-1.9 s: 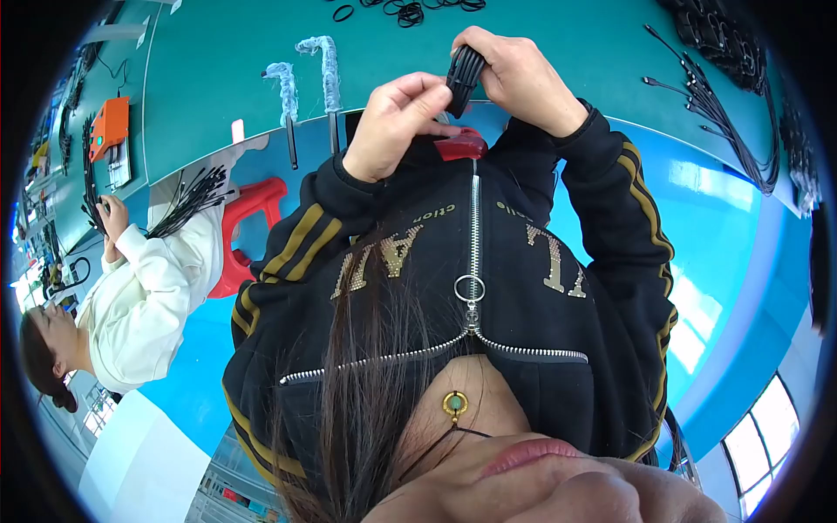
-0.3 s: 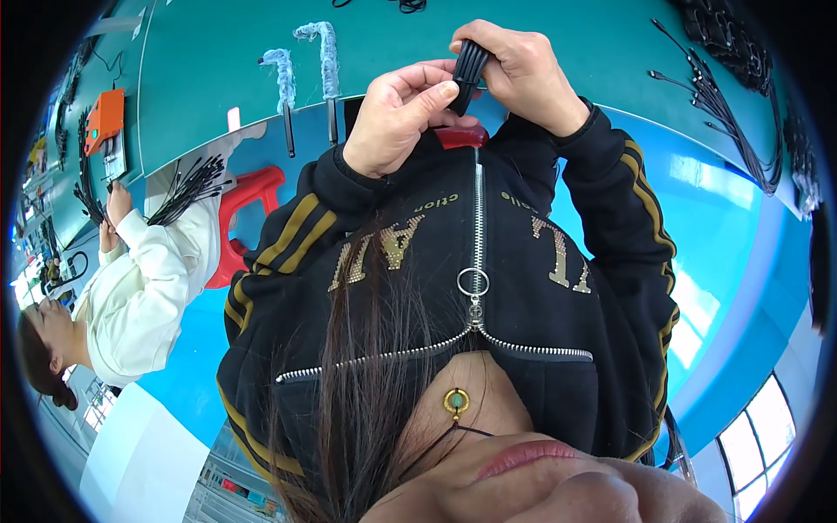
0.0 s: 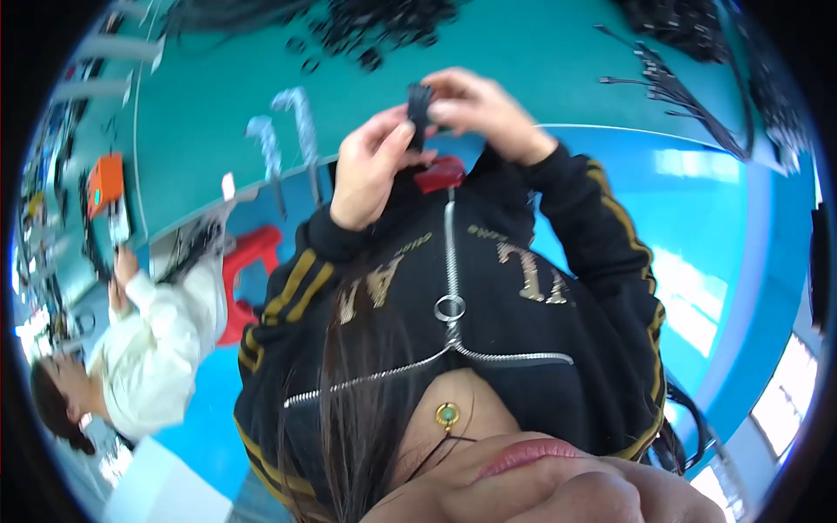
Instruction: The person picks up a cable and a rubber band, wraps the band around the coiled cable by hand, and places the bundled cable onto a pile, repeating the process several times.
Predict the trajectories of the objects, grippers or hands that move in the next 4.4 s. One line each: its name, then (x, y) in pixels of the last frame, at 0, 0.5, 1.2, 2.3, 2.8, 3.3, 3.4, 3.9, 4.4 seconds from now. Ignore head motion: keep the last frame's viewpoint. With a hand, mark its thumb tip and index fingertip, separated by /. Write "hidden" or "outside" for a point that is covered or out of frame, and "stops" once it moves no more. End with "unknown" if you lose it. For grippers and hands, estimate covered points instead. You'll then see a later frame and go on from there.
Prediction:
black cable: (418, 115) outside hidden hidden hidden hidden hidden hidden hidden
black cable: hidden hidden hidden hidden hidden outside (609, 43) (442, 129) (359, 165)
left hand: (407, 127)/(421, 112) (416, 121)/(421, 112) (416, 131)/(424, 126) (217, 164)/(178, 144) (158, 106)/(155, 86) (276, 68)/(284, 51) (227, 96)/(235, 82) (410, 151)/(403, 146) (255, 111)/(336, 53)
right hand: (434, 111)/(423, 96) (608, 0)/outside outside unknown

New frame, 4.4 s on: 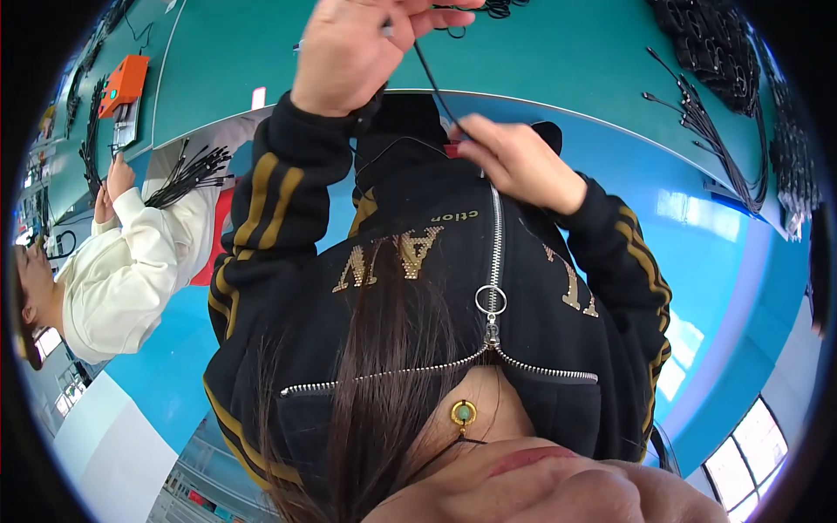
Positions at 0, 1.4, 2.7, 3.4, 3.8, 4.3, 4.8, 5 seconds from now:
black cable: (432, 81) (435, 73) (465, 68) (424, 51) (449, 54) (471, 69) (485, 62) (484, 59)
left hand: outside (445, 27)/(499, 32) (471, 54)/(495, 42) (424, 5)/outside (462, 40)/(483, 29) (486, 71)/(513, 70) (497, 91)/(498, 108) (496, 85)/(502, 96)
right hand: (471, 130)/(460, 119) (488, 125)/(485, 118) (530, 72)/(523, 55) (499, 125)/(491, 111) (528, 83)/(519, 66) (513, 29)/(456, 31) (461, 64)/(437, 52) (460, 61)/(444, 60)

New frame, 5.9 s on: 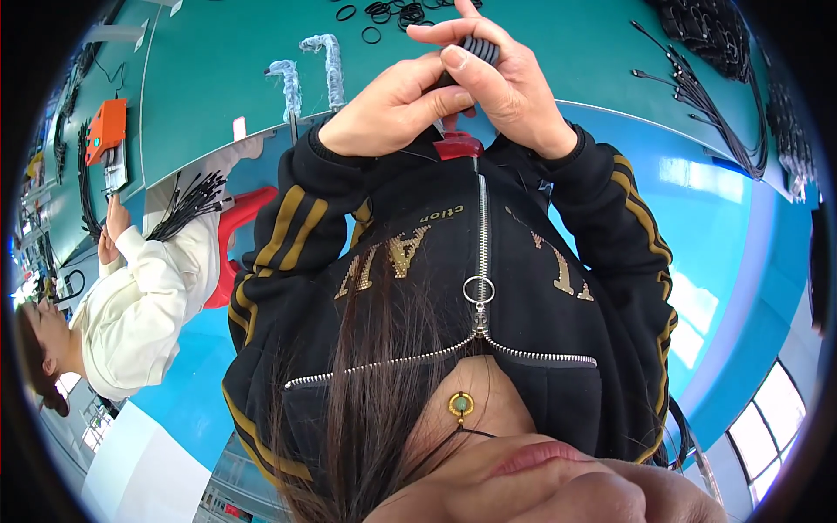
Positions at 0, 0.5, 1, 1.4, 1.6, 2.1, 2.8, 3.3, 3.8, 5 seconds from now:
black cable: (471, 58) (460, 70) (353, 76) (312, 77) (344, 63) (395, 71) (427, 75) (447, 84) (450, 84) (467, 66)
black rubber band: hidden hidden (404, 26) (364, 51) (391, 71) (430, 117) (444, 82) (443, 87) (448, 88) (466, 68)
left hand: (467, 99)/(478, 96) (459, 100)/(470, 102) (362, 92)/(384, 98) (320, 88)/(345, 96) (345, 76)/(374, 87) (388, 75)/(411, 93) (423, 92)/(436, 115) (448, 96)/(465, 113) (429, 90)/(436, 85) (463, 97)/(466, 96)
right hand: (441, 53)/(430, 39) (432, 73)/(415, 64) (403, 35)/(397, 26) (380, 56)/(385, 48) (405, 67)/(406, 74) (454, 123)/(418, 98) (467, 80)/(450, 64) (457, 65)/(437, 57) (464, 63)/(446, 54) (491, 48)/(457, 40)

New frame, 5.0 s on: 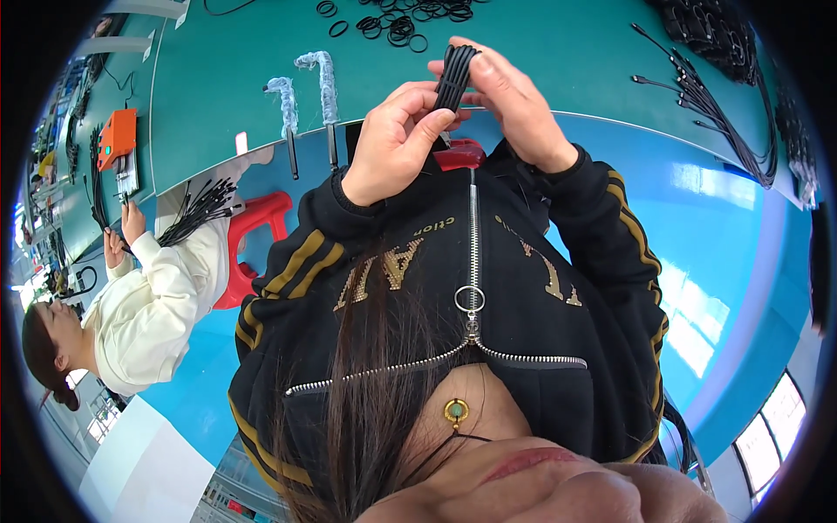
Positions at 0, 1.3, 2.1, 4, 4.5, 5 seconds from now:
black cable: (452, 81) (526, 120) outside hidden hidden hidden
left hand: (449, 114)/(453, 111) (479, 107)/(513, 80) (490, 97)/(491, 62) (335, 146)/(322, 121) (279, 115)/(192, 104) (198, 78)/(199, 62)
right hand: (474, 63)/(444, 54) (504, 140)/(491, 134) outside outside unknown

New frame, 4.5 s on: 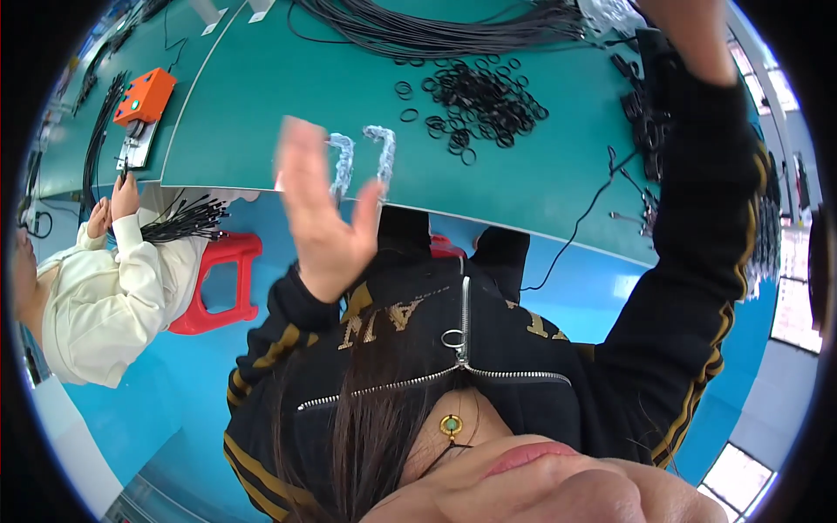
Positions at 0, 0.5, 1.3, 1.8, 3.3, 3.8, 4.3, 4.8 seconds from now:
black cable: hidden (652, 362) (508, 223) (450, 235) (457, 224) (457, 237) (479, 236) (446, 207)
left hand: (382, 184)/(324, 132) (340, 111)/(341, 94) (466, 264)/(460, 276) (468, 186)/(500, 195) (469, 181)/(488, 167) (486, 226)/(512, 233) (489, 227)/(507, 221) (465, 181)/(494, 184)

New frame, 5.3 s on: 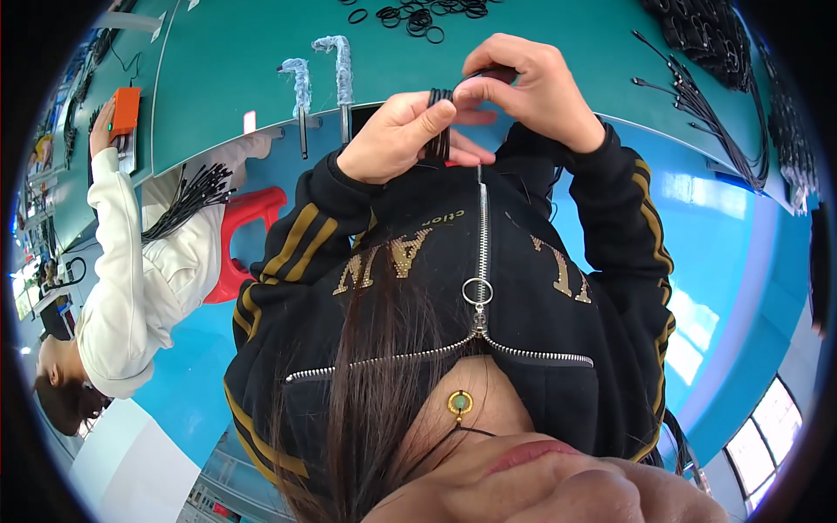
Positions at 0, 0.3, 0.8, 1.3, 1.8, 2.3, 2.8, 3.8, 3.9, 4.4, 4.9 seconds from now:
black cable: (439, 120) (412, 109) (417, 81) (439, 103) (441, 97) (450, 101) (456, 97) (468, 78) (466, 77) (469, 83) (477, 79)
left hand: (445, 104)/(481, 103) (413, 94)/(476, 102) (428, 68)/(451, 52) (448, 93)/(475, 96) (456, 101)/(474, 95) (465, 102)/(486, 106) (465, 81)/(490, 81) (473, 101)/(489, 107) (475, 101)/(485, 109) (479, 108)/(484, 116) (481, 114)/(487, 124)
right hand: (470, 74)/(472, 71) (476, 100)/(469, 92) (499, 131)/(489, 118) (460, 80)/(445, 77) (464, 75)/(450, 66) (479, 56)/(422, 72) (443, 68)/(450, 89) (468, 76)/(457, 73) (484, 69)/(471, 63) (484, 72)/(467, 55) (456, 88)/(434, 57)

